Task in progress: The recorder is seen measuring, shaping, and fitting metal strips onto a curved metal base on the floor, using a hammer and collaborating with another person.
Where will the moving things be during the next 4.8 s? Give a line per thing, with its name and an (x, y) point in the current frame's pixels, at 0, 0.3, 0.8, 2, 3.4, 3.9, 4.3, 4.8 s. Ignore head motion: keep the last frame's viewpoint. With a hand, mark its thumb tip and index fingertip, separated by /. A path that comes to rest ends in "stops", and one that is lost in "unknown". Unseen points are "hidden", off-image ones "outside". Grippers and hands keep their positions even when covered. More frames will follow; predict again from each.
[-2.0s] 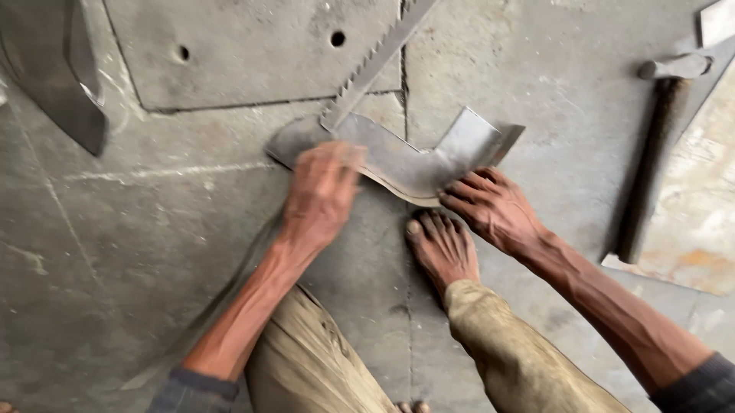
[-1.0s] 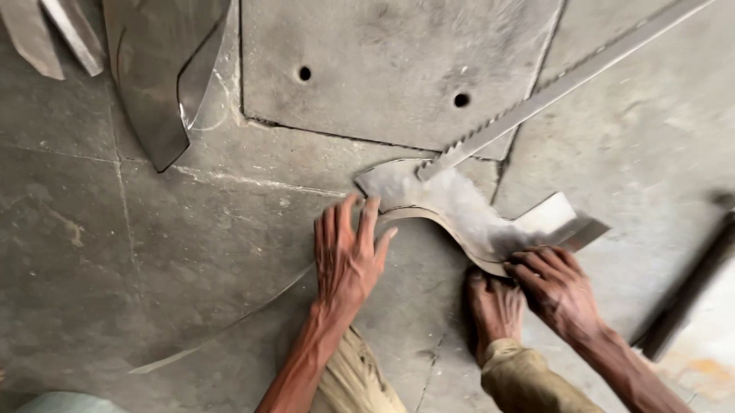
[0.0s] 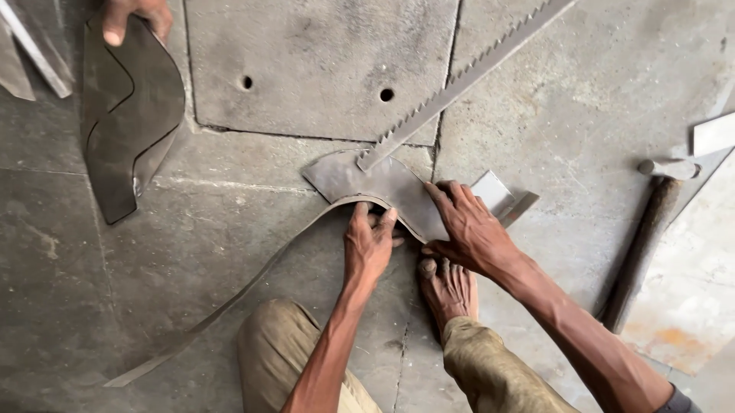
left hand: (395, 210)/(377, 197) (395, 211)/(372, 200) (396, 208)/(417, 186) (394, 216)/(420, 187) (427, 197)/(428, 176) (409, 202)/(431, 182) (409, 199)/(428, 189) (411, 195)/(427, 189)
right hand: (424, 253)/(428, 182) (426, 255)/(428, 182) (424, 252)/(430, 183) (512, 228)/(532, 185) (463, 268)/(468, 241) (441, 269)/(447, 245) (441, 264)/(456, 244) (501, 239)/(493, 208)

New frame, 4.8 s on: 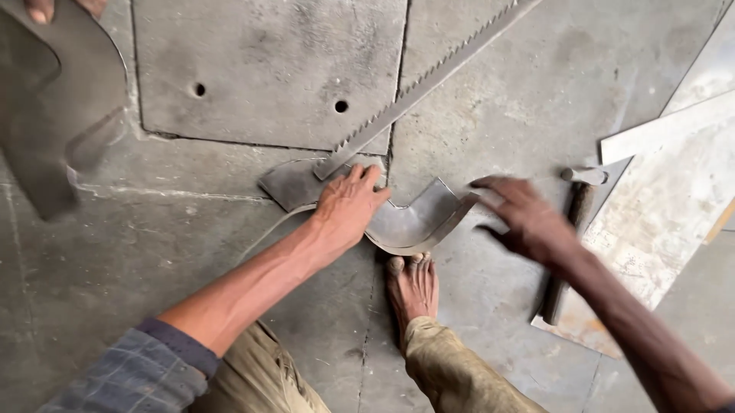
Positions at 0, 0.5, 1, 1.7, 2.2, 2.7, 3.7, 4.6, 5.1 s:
right hand: (452, 244)/(443, 215) (457, 230)/(446, 220) (461, 228)/(448, 220) (462, 228)/(448, 222) (460, 236)/(445, 225) (426, 258)/(414, 230) (477, 224)/(473, 194) (462, 238)/(446, 221) (461, 229)/(453, 219)

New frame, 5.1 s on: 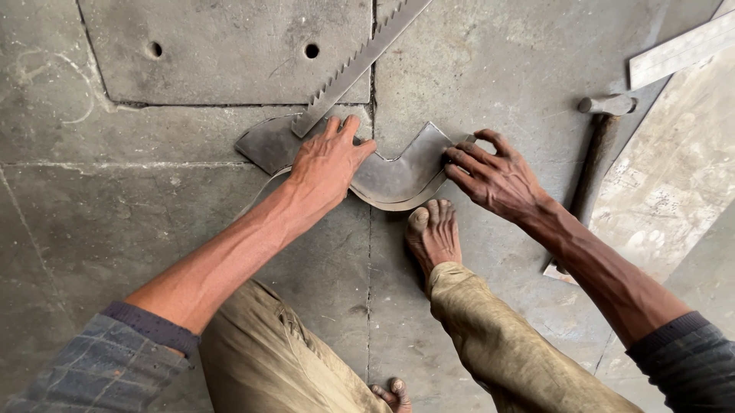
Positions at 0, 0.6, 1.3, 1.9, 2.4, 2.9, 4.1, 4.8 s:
right hand: (461, 176)/(451, 167) (461, 179)/(447, 167) (469, 180)/(448, 161) (470, 176)/(453, 159) (467, 175)/(450, 158) (460, 178)/(443, 165) (447, 200)/(432, 182) (510, 206)/(520, 171)

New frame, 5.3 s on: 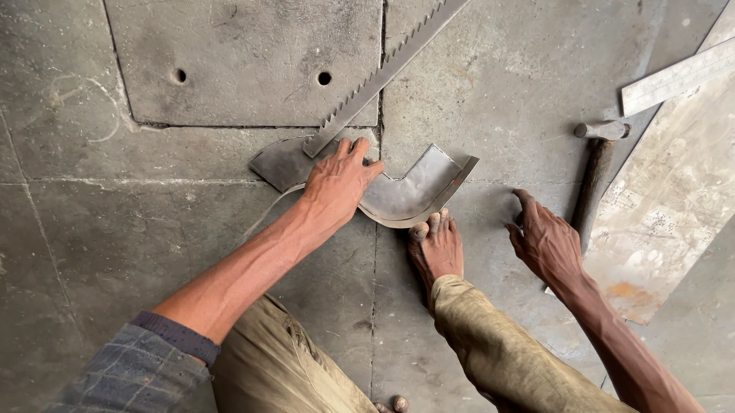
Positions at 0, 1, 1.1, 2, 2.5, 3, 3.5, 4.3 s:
left hand: (358, 178)/(373, 172) (358, 178)/(374, 173) (360, 176)/(376, 172) (363, 177)/(376, 172) (362, 178)/(375, 173) (353, 178)/(377, 170) (353, 179)/(373, 173) (376, 180)/(386, 167)
right hand: (508, 226)/(520, 193) (475, 234)/(438, 203) (476, 226)/(436, 205) (472, 231)/(449, 181) (470, 194)/(451, 171) (505, 189)/(517, 152) (418, 229)/(426, 215) (421, 240)/(428, 224)

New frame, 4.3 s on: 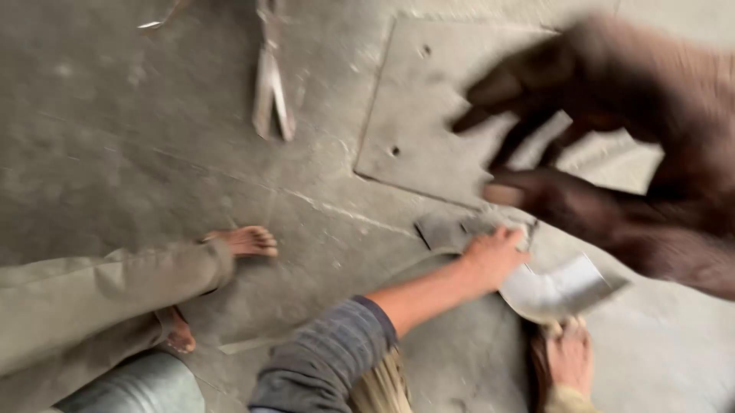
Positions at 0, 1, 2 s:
long thin bent metal strip: (446, 250) (444, 253) (462, 254)
left hand: (511, 264)/(523, 256) (476, 279)/(513, 257) (495, 271)/(528, 245)
right hand: (538, 338)/(550, 325) outside/(560, 3) (542, 343)/(554, 323)

